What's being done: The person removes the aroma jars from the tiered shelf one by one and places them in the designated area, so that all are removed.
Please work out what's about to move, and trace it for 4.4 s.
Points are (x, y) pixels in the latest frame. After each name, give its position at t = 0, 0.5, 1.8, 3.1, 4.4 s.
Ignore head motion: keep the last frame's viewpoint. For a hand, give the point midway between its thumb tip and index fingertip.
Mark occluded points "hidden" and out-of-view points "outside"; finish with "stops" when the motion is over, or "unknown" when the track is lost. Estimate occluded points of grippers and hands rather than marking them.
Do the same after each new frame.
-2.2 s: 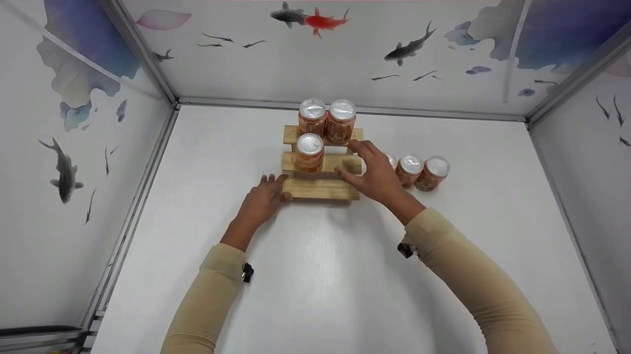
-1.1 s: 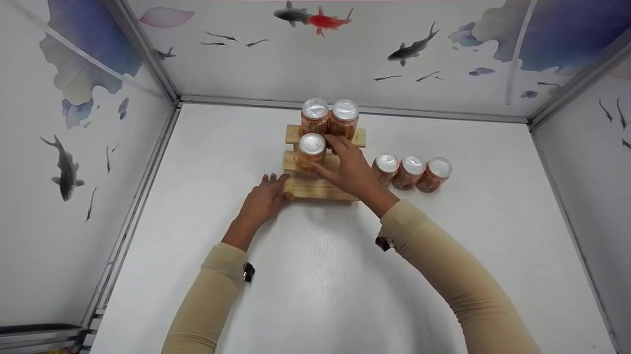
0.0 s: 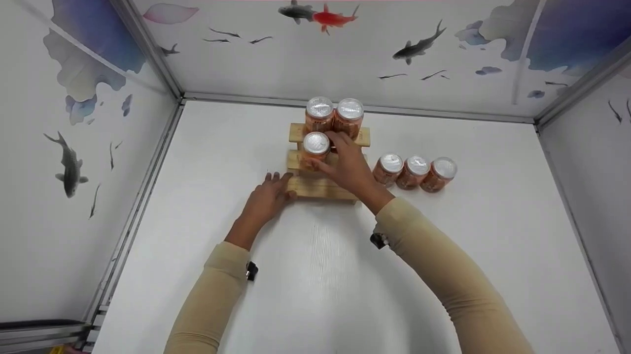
orange can with silver lid: (315, 151) (315, 151) (324, 151) (375, 166) (390, 191)
right hand: (321, 149) (320, 149) (329, 149) (379, 162) (395, 187)

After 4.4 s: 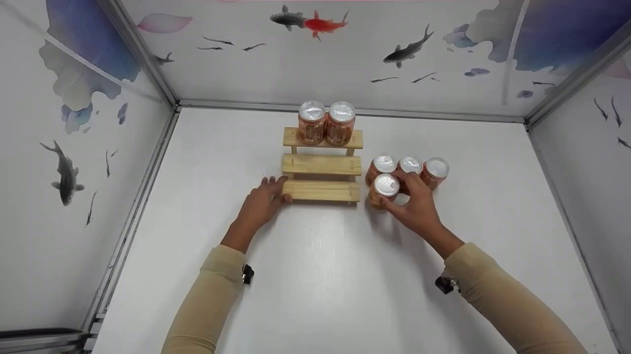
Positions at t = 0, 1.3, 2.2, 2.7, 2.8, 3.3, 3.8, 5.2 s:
right hand: (388, 188) (387, 191) (387, 187) (385, 169) (383, 165) (370, 147) (358, 135) (345, 120)

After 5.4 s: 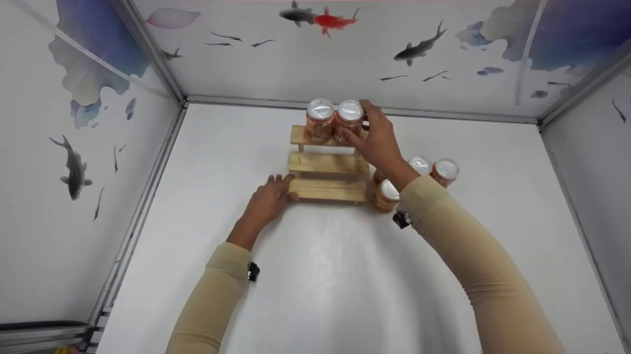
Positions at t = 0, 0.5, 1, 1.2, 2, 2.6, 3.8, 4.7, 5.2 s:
orange can with silver lid: (349, 121) (348, 122) (351, 122) (355, 122) (378, 132) (391, 141) (417, 164) (425, 173) (427, 175)
right hand: (352, 118) (351, 118) (354, 119) (359, 119) (381, 127) (396, 136) (421, 160) (429, 171) (432, 174)

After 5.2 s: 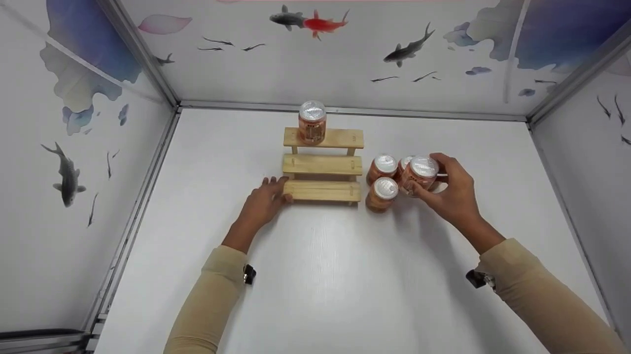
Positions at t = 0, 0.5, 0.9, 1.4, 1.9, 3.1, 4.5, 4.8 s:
orange can with silver lid: (419, 174) (417, 183) (415, 190) (411, 193) (411, 194) (410, 194) (403, 201) (403, 201)
right hand: (424, 172) (420, 181) (419, 188) (416, 191) (415, 192) (413, 192) (399, 162) (389, 155)

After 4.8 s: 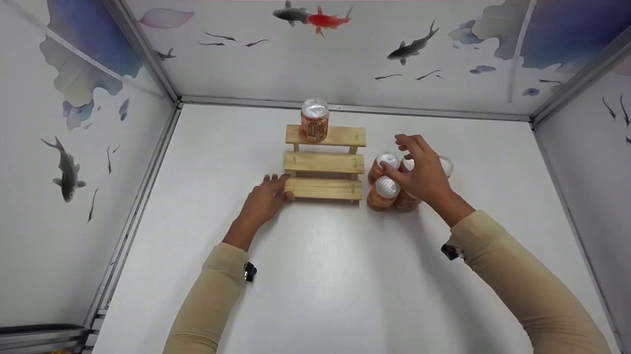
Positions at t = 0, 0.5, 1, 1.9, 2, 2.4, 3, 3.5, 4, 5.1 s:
orange can with silver lid: (314, 119) (314, 119) (314, 119) (314, 119) (314, 119) (314, 119) (315, 119) (315, 118) (315, 118) (339, 120)
right hand: (392, 153) (371, 142) (358, 136) (340, 129) (339, 128) (333, 123) (322, 118) (320, 115) (320, 116) (342, 118)

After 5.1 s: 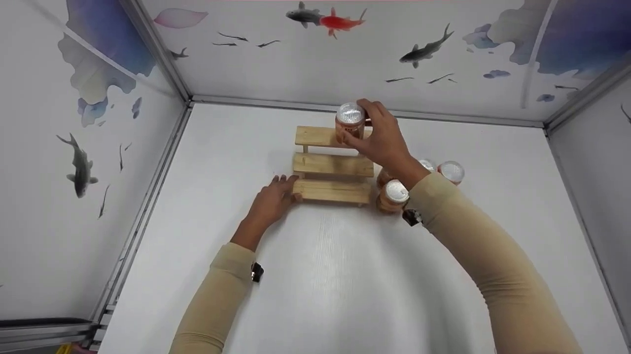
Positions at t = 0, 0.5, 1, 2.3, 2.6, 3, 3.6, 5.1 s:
orange can with silver lid: (350, 123) (372, 130) (399, 138) (439, 160) (446, 164) (456, 169) (465, 176) (458, 198)
right hand: (353, 121) (376, 126) (402, 135) (443, 156) (450, 160) (460, 164) (470, 173) (464, 195)

